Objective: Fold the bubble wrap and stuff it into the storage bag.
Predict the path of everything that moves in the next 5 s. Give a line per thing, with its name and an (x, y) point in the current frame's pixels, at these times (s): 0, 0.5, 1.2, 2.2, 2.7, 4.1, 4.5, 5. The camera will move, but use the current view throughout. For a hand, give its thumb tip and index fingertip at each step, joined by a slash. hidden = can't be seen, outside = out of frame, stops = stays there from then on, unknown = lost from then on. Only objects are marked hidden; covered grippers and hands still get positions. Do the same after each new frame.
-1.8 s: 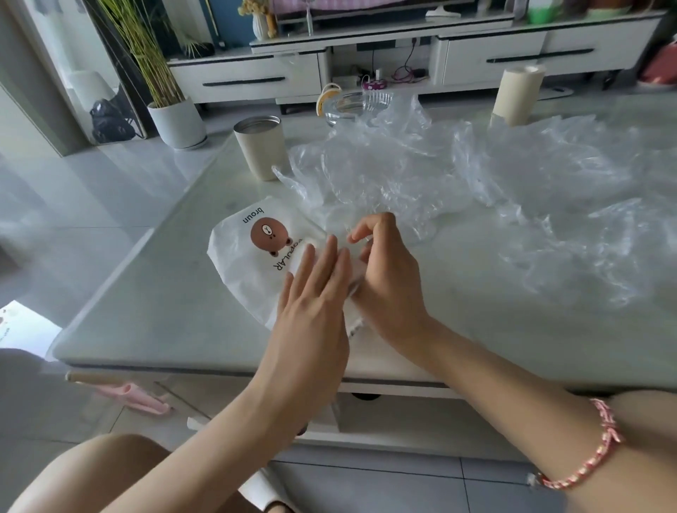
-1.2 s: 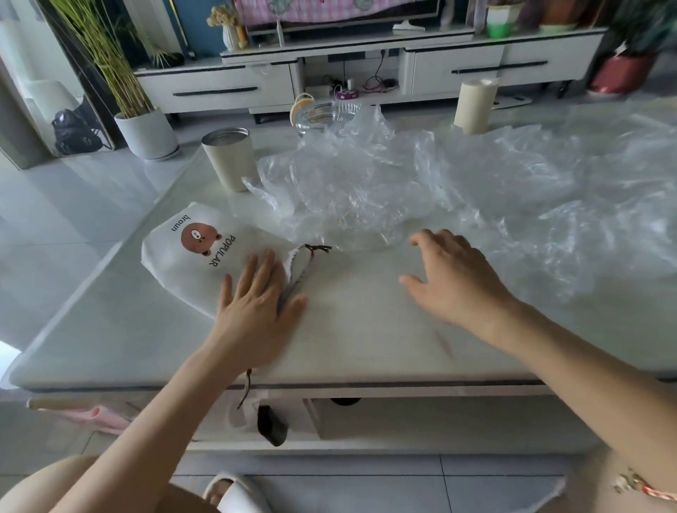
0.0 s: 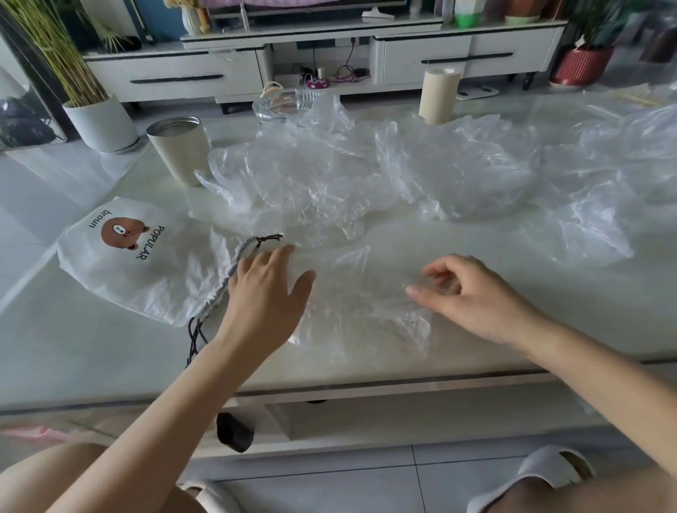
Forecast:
clear plastic wrap sheet: (360, 305) (352, 281) (359, 322) (341, 317) (349, 299) (388, 347) (391, 322) (388, 328)
left hand: (308, 268)/(289, 241) (281, 246)/(285, 237) (278, 288)/(316, 272) (325, 296)/(332, 293) (320, 309)/(317, 304) (343, 254)/(318, 258) (378, 272)/(387, 281) (388, 284)/(388, 299)
right hand: (404, 291)/(415, 278) (413, 265)/(414, 249) (436, 320)/(407, 323) (367, 341)/(362, 312) (383, 267)/(384, 277) (369, 309)/(375, 306) (387, 295)/(393, 278) (402, 288)/(389, 270)

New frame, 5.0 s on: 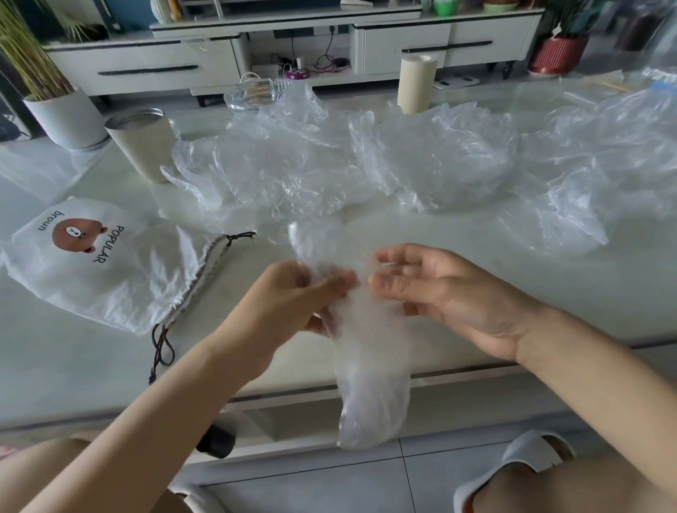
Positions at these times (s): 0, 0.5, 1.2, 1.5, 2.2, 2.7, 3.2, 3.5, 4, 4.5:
clear plastic wrap sheet: (362, 328) (376, 357) (342, 309) (362, 290) (353, 274) (351, 279) (337, 277) (317, 291) (285, 269) (223, 295)
left hand: (360, 283)/(361, 297) (341, 267)/(368, 295) (350, 274)/(346, 283) (364, 260)/(373, 275) (345, 269)/(346, 264) (329, 239)/(342, 266) (327, 275)/(331, 250) (300, 254)/(308, 252) (220, 246)/(231, 242) (176, 295)/(167, 296)
right hand: (373, 287)/(363, 267) (383, 294)/(375, 299) (345, 336)/(336, 330) (359, 292)/(369, 305) (342, 281)/(336, 263) (368, 288)/(365, 294) (333, 272)/(328, 257) (312, 305)/(314, 292) (276, 260)/(280, 258) (213, 287)/(217, 284)

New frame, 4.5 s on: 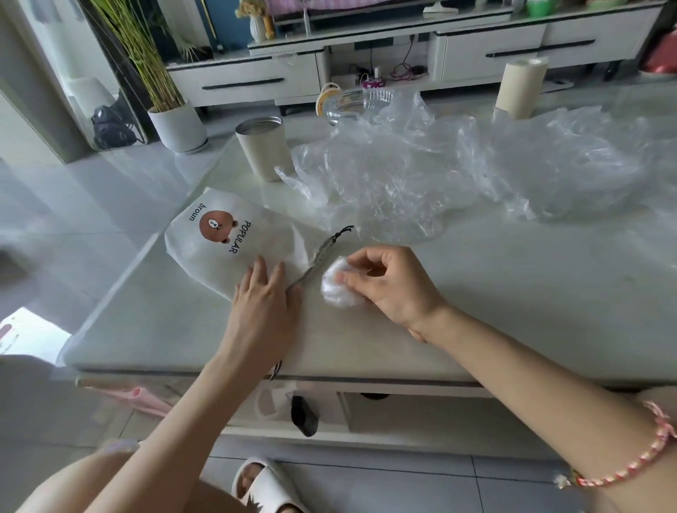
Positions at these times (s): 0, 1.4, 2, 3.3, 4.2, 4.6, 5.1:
clear plastic wrap sheet: (341, 283) hidden (396, 202) (445, 211) (495, 284) (488, 285) (493, 294)
left hand: (294, 280)/(282, 281) (281, 285)/(276, 280) (400, 220)/(406, 213) (425, 167)/(417, 198) (441, 239)/(452, 250) (401, 247)/(419, 256) (443, 262)/(457, 240)
right hand: (332, 276)/(337, 273) (403, 238)/(398, 228) (432, 244)/(420, 242) (457, 277)/(430, 275) (480, 291)/(501, 261) (522, 262)/(527, 264) (523, 242)/(506, 226)

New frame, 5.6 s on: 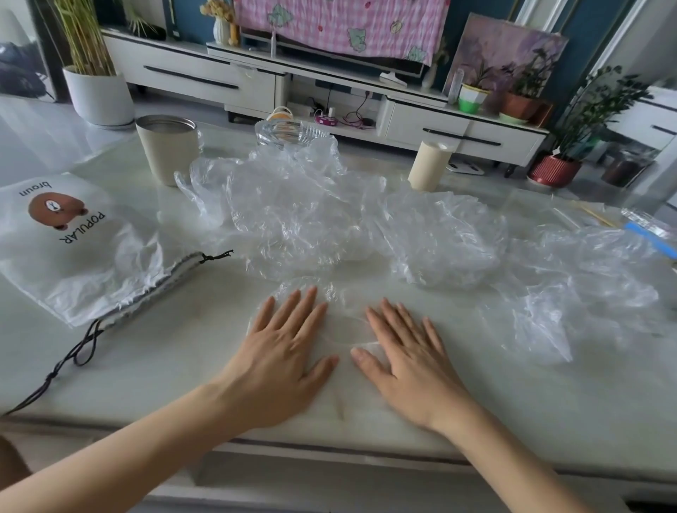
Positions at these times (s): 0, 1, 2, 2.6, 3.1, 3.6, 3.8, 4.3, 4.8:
clear plastic wrap sheet: (341, 333) (344, 332) (338, 330) (350, 336) (371, 415) (350, 382) (357, 412) (349, 369) (334, 344)
left hand: (338, 347)/(319, 309) (337, 325)/(313, 263) (311, 304)/(288, 327) (307, 307)/(282, 317) (328, 333)/(308, 322) (345, 333)/(352, 343) (331, 325)/(350, 342) (338, 332)/(357, 341) (341, 336)/(344, 337)
right hand: (365, 358)/(363, 295) (337, 357)/(354, 300) (365, 340)/(372, 351) (417, 333)/(425, 332) (330, 367)/(339, 359) (341, 336)/(332, 328) (360, 350)/(349, 352) (395, 345)/(362, 292) (317, 365)/(318, 376)

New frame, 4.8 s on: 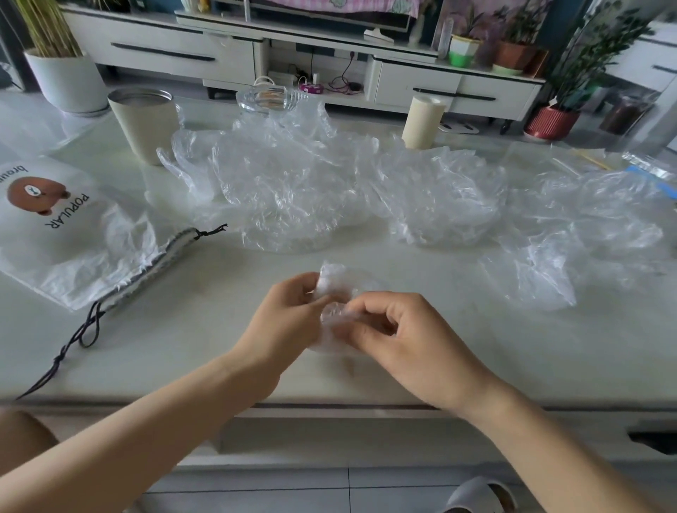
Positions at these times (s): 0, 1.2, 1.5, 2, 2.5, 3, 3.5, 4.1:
clear plastic wrap sheet: (338, 305) (335, 302) (318, 287) (337, 284) (331, 303) (282, 295) (224, 296) (231, 277)
left hand: (344, 297)/(348, 299) (337, 266)/(360, 287) (306, 265)/(312, 270) (319, 258)/(319, 264) (308, 260)/(312, 287) (285, 286)/(283, 284) (239, 290)/(255, 287) (144, 267)/(150, 239)
right hand: (323, 325)/(325, 336) (329, 299)/(334, 313) (323, 307)/(336, 323) (329, 309)/(330, 283) (356, 311)/(353, 317) (283, 300)/(285, 277) (207, 290)/(197, 298) (250, 280)/(251, 274)

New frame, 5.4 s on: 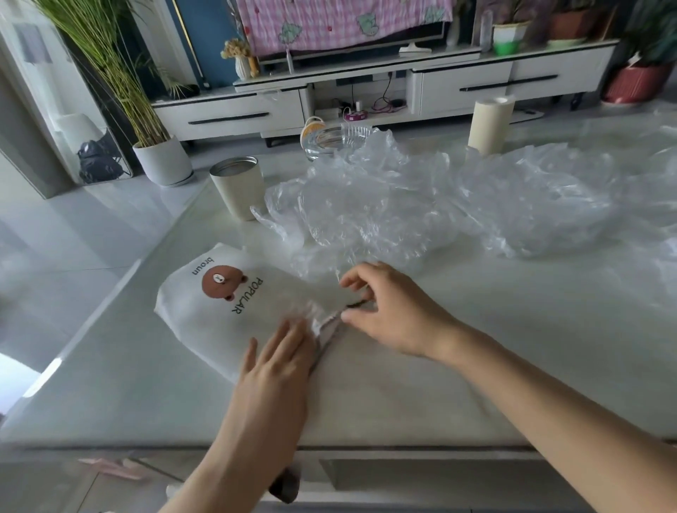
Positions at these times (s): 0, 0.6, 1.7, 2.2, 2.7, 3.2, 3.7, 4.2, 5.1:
white drawstring storage bag with bear print: (241, 311) (193, 297) stops
clear plastic wrap sheet: hidden (374, 251) (451, 334) (471, 332) (463, 388) (435, 341) (433, 353) (438, 343) (436, 342)
left hand: (292, 375)/(313, 348) (295, 297)/(300, 291) (410, 323)/(420, 286) (443, 358)/(420, 331) (445, 276)/(441, 282) (368, 272)/(380, 285) (363, 270)/(357, 264) (450, 364)/(425, 290) (452, 407)/(431, 340)
right hand: (340, 309)/(336, 281) (395, 224)/(395, 215) (487, 279)/(487, 279) (534, 303)/(515, 282) (512, 316)/(493, 314) (477, 342)/(481, 304) (505, 301)/(518, 271) (438, 358)/(430, 293) (485, 313)/(490, 327)

